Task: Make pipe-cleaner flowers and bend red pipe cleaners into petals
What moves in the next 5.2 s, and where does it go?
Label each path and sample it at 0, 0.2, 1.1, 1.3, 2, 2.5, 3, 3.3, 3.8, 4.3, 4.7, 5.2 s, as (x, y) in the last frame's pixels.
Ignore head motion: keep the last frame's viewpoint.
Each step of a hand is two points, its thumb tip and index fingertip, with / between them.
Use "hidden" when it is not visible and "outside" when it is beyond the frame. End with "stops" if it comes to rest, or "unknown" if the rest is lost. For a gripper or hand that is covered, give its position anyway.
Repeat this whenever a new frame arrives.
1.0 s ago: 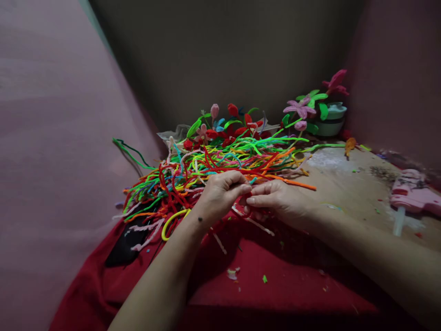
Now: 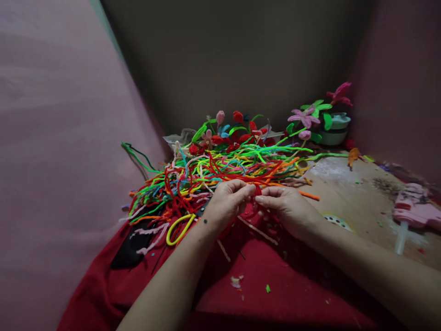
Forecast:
left hand: (259, 188)/(252, 197) (263, 202)/(259, 202) (256, 198)/(254, 197) (260, 199)/(255, 194) (254, 197)/(257, 200) (258, 200)/(258, 202) (256, 198)/(260, 195) (262, 195)/(264, 193) (254, 196)/(260, 202) (257, 196)/(254, 203) (258, 195)/(255, 198) (259, 195)/(257, 199)
right hand: (256, 199)/(260, 204) (259, 193)/(263, 197) (258, 198)/(254, 192) (258, 199)/(256, 197) (260, 195)/(261, 200) (264, 199)/(263, 199) (265, 199)/(264, 202) (262, 197)/(262, 204) (265, 201)/(264, 208) (259, 201)/(258, 206) (254, 201)/(254, 206) (251, 208)/(257, 217)

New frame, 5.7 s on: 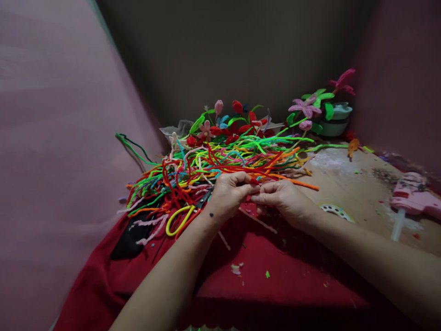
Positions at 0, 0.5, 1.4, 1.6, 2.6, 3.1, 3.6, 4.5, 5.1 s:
red pipe-cleaner petal: (254, 185) (255, 188) (261, 180) (263, 179) (269, 173) (258, 181) (255, 188) stops
left hand: (263, 190)/(258, 192) (262, 197)/(260, 198) (259, 196)/(256, 199) (250, 191)/(251, 195) (262, 195)/(257, 203) (259, 182)/(256, 181) (256, 188)/(256, 191) (256, 184)/(255, 189) (259, 193)/(254, 194)
right hand: (250, 198)/(260, 209) (252, 206)/(257, 212) (256, 188)/(263, 198) (255, 187)/(260, 196) (261, 179)/(280, 191) (254, 194)/(269, 201) (254, 200)/(268, 207) (252, 200)/(261, 208) (252, 204)/(260, 211)

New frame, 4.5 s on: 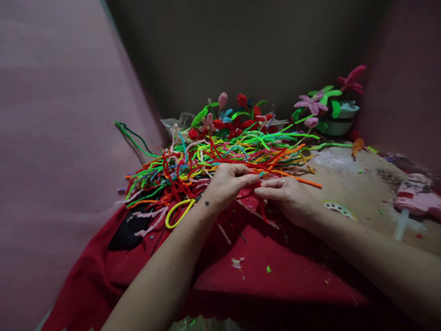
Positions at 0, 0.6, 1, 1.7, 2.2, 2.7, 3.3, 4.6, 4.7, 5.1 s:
red pipe-cleaner petal: (259, 183) (256, 181) (262, 182) (257, 188) (255, 177) (262, 175) (262, 175) (259, 181) (259, 181) (265, 174)
left hand: (261, 179)/(259, 183) (264, 187)/(258, 188) (264, 182)/(266, 185) (262, 179)/(260, 184) (266, 179)/(256, 185) (262, 184)/(259, 185) (262, 182)/(261, 182) (255, 191)/(254, 191) (256, 192)/(256, 190) (261, 179)/(255, 180)
right hand: (255, 194)/(264, 203) (256, 198)/(263, 206) (259, 195)/(271, 202) (255, 197)/(270, 206) (258, 196)/(257, 194) (262, 185)/(264, 189) (261, 186)/(263, 191) (260, 193)/(266, 196) (261, 194)/(266, 196) (263, 184)/(267, 188)

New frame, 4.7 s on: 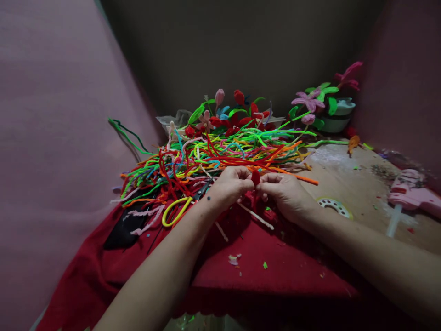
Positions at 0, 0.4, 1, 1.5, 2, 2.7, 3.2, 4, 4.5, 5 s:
red pipe-cleaner petal: (256, 178) (262, 171) (263, 175) (268, 177) (265, 172) (269, 172) (273, 168) (270, 175) (275, 169) (275, 168)
left hand: (252, 189)/(252, 187) (257, 176)/(252, 177) (262, 181)/(257, 184) (259, 184)/(257, 186) (258, 182)/(252, 186) (261, 179)/(260, 180) (262, 177)/(266, 179) (261, 181)/(259, 180) (259, 174)/(264, 193) (253, 185)/(254, 189)
right hand: (257, 191)/(263, 193) (260, 181)/(264, 185) (263, 172)/(266, 177) (263, 176)/(260, 185) (275, 158)/(268, 177) (260, 177)/(262, 182) (263, 175)/(268, 179) (266, 177)/(272, 178) (264, 175)/(262, 176) (265, 175)/(274, 181)

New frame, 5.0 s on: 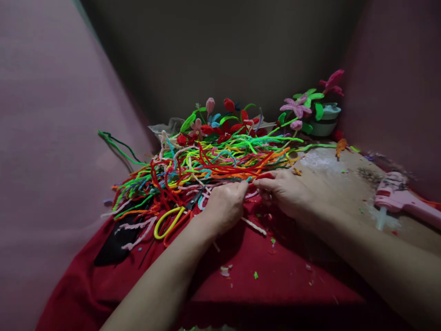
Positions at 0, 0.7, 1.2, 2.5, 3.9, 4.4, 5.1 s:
red pipe-cleaner petal: (263, 177) (292, 163) (304, 162) (307, 165) stops
long red pipe cleaner: hidden hidden hidden (291, 143) (250, 164) (237, 157) (236, 160)
left hand: (245, 194)/(246, 197) (225, 175)/(229, 170) (218, 166)/(220, 163) (254, 174)/(254, 168) (260, 176)/(260, 183) (250, 165)/(255, 165) (256, 170)/(260, 172)
right hand: (255, 184)/(263, 190) (286, 172)/(284, 170) (312, 164)/(302, 157) (275, 156)/(269, 160) (261, 195)/(259, 203) (258, 183)/(253, 180) (260, 182)/(259, 178)

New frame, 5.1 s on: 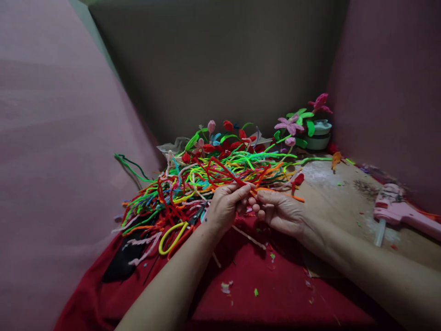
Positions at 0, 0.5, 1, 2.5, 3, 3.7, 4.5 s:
long red pipe cleaner: (233, 177) (237, 177) (234, 174) (240, 179) (244, 179) (257, 184) (257, 188)
left hand: (250, 186)/(255, 188) (255, 186)/(249, 202) (247, 183)/(243, 194) (257, 191)/(246, 201) (250, 194)/(254, 195) (248, 194)/(252, 194) (248, 205)/(248, 213)
right hand: (256, 197)/(254, 194) (253, 200)/(255, 196) (252, 196)/(249, 199) (252, 201)/(252, 203) (256, 197)/(258, 201) (256, 199)/(260, 205) (254, 211)/(258, 216)

